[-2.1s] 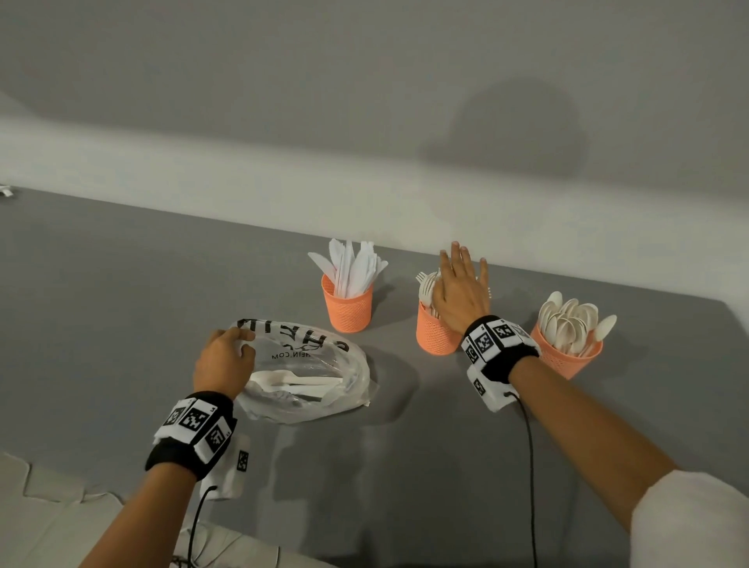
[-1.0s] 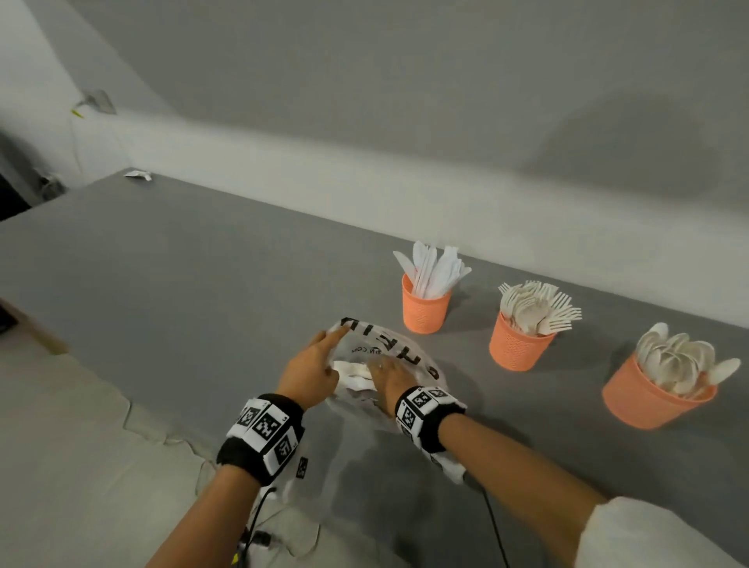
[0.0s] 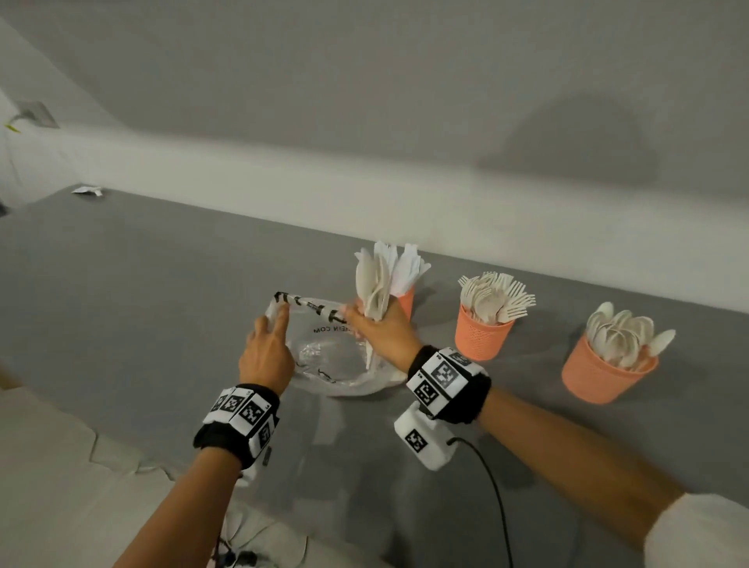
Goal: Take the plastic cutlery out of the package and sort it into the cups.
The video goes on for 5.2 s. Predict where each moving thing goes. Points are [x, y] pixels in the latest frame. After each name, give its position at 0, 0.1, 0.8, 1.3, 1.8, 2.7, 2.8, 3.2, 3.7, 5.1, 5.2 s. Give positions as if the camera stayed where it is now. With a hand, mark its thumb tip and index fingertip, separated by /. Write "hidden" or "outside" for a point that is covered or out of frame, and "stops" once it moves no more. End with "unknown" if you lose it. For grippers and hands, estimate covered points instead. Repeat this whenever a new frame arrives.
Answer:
bunch of white plastic cutlery, mostly spoons: [373, 299] [411, 281] [537, 280] [536, 302] [530, 315] [557, 331] [546, 329] [528, 306] [539, 324] [541, 340] [536, 341]
bunch of white plastic knives: hidden hidden hidden hidden hidden [491, 289] [502, 308] [507, 298] [505, 299] [484, 294] [489, 291]
left hand: [275, 349]/[284, 303] [273, 352]/[287, 307] [462, 307]/[493, 335] [559, 321]/[546, 306] [560, 300]/[561, 314] [518, 274]/[514, 279] [553, 293]/[536, 296] [556, 299]/[541, 299] [531, 293]/[528, 304] [517, 277]/[516, 288] [523, 278]/[524, 282]
right hand: [341, 311]/[353, 317] [374, 284]/[388, 294] [506, 266]/[516, 275] [516, 312]/[504, 318] [503, 323]/[503, 330] [528, 324]/[544, 348] [513, 327]/[540, 349] [500, 325]/[505, 343] [517, 314]/[517, 338] [530, 319]/[521, 347] [525, 321]/[517, 349]

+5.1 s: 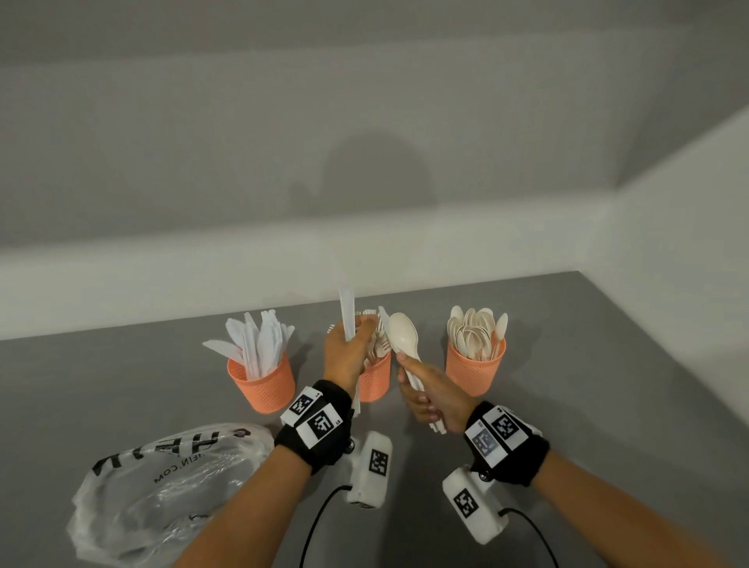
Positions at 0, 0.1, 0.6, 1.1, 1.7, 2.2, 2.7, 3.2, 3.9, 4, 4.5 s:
bunch of white plastic cutlery, mostly spoons: [413, 368] [409, 370] [413, 356] [437, 371] [377, 353] [366, 354] [365, 355] [368, 356] [388, 338] [395, 337] [397, 348]
bunch of white plastic knives: [351, 342] [354, 338] [371, 351] [364, 362] [180, 291] [237, 348] hidden hidden hidden hidden hidden
left hand: [374, 316]/[377, 325] [379, 314]/[381, 318] [394, 323]/[393, 335] [360, 333]/[373, 347] [183, 260]/[201, 293] [233, 329]/[232, 326] [235, 315]/[231, 305] [256, 303]/[224, 291] [362, 320]/[369, 321] [371, 317]/[379, 328] [379, 333]/[385, 333]
right hand: [398, 351]/[400, 381] [395, 354]/[397, 385] [398, 342]/[395, 368] [417, 363]/[419, 377] [358, 338]/[368, 362] [346, 347]/[359, 365] [343, 349]/[355, 367] [346, 351]/[351, 367] [378, 349]/[378, 349] [390, 350]/[395, 339] [377, 365]/[385, 351]

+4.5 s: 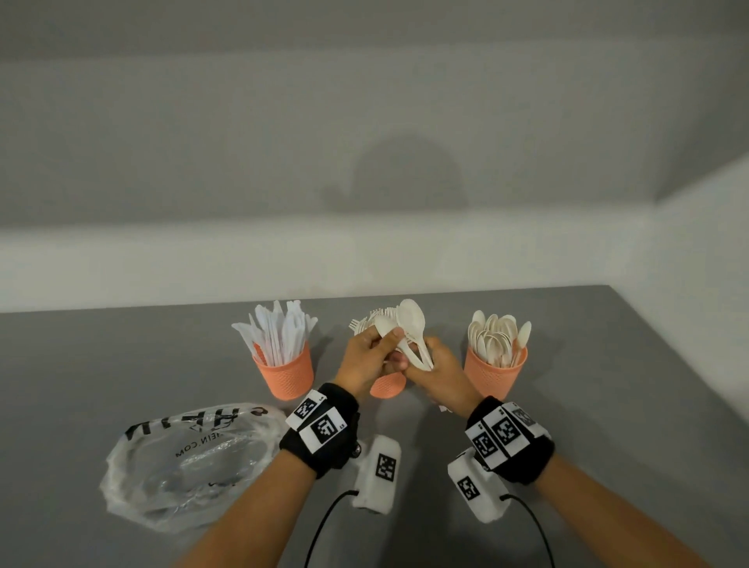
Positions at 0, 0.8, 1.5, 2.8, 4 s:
bunch of white plastic cutlery, mostly spoons: [418, 347] [413, 378] [436, 371] [530, 339] hidden
white plastic fork: hidden hidden [410, 343] [378, 301] hidden
left hand: [400, 330]/[407, 332] [420, 334]/[416, 328] [417, 340]/[413, 344] [358, 277]/[367, 258] [411, 334]/[396, 308]
right hand: [397, 362]/[406, 349] [390, 384]/[383, 387] [435, 338]/[416, 370] [531, 329]/[528, 331] [473, 323]/[486, 307]

